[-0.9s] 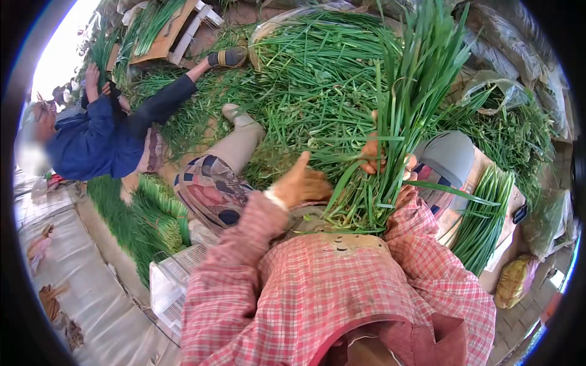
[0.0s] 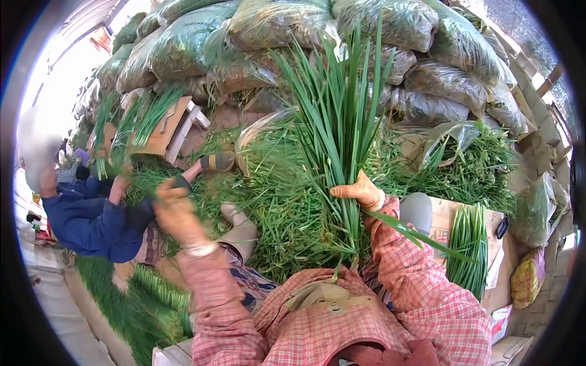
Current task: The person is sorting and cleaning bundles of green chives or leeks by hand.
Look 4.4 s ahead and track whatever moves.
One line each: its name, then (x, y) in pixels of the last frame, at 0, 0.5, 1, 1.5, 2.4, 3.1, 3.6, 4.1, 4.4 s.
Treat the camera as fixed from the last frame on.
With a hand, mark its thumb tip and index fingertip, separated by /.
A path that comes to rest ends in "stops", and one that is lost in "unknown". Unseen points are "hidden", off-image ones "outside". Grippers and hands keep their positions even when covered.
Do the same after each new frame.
bunch of green chives: (346, 151) (287, 200) (282, 202) (294, 187) (276, 152) (281, 284) (258, 298) (267, 296) (265, 301)
left hand: (170, 196)/(171, 183) (309, 221)/(302, 208) (311, 232)/(310, 214) (320, 227)/(300, 189) (278, 264)/(299, 252) (286, 309)/(291, 314) (263, 325)/(266, 326) (264, 333)/(267, 329) (264, 330)/(266, 327)
right hand: (332, 196)/(323, 168) (298, 238)/(302, 212) (282, 221)/(278, 151) (251, 177)/(253, 178) (255, 128)/(254, 132) (301, 232)/(295, 235) (287, 235)/(285, 212) (298, 214)/(298, 211) (276, 261)/(280, 242)

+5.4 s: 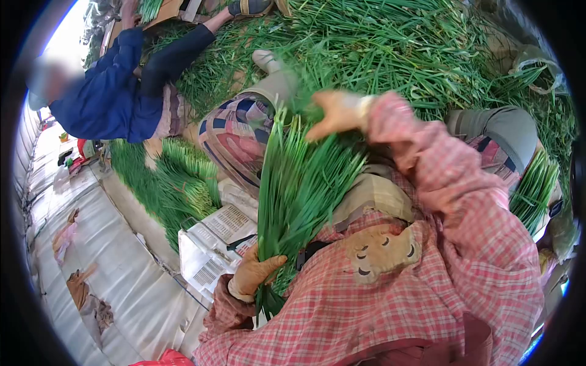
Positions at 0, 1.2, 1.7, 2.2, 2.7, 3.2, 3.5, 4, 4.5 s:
bunch of green chives: (295, 201) (293, 192) (248, 180) (245, 168) (250, 165) (249, 164) (256, 164) (256, 163) (261, 168)
left hand: (283, 261)/(284, 244) (219, 231)/(221, 199) (225, 228)/(224, 212) (235, 226)/(238, 212) (240, 223)/(246, 212) (243, 224)/(244, 207) (251, 224)/(250, 209) (254, 220)/(255, 210) (258, 225)/(253, 204)
right hand: (318, 136)/(323, 106) (341, 178)/(304, 164) (454, 49)/(433, 53) (311, 114)/(304, 101) (460, 48)/(459, 43) (307, 90)/(307, 72) (371, 29)/(375, 26) (320, 190)/(309, 168) (346, 79)/(345, 67)

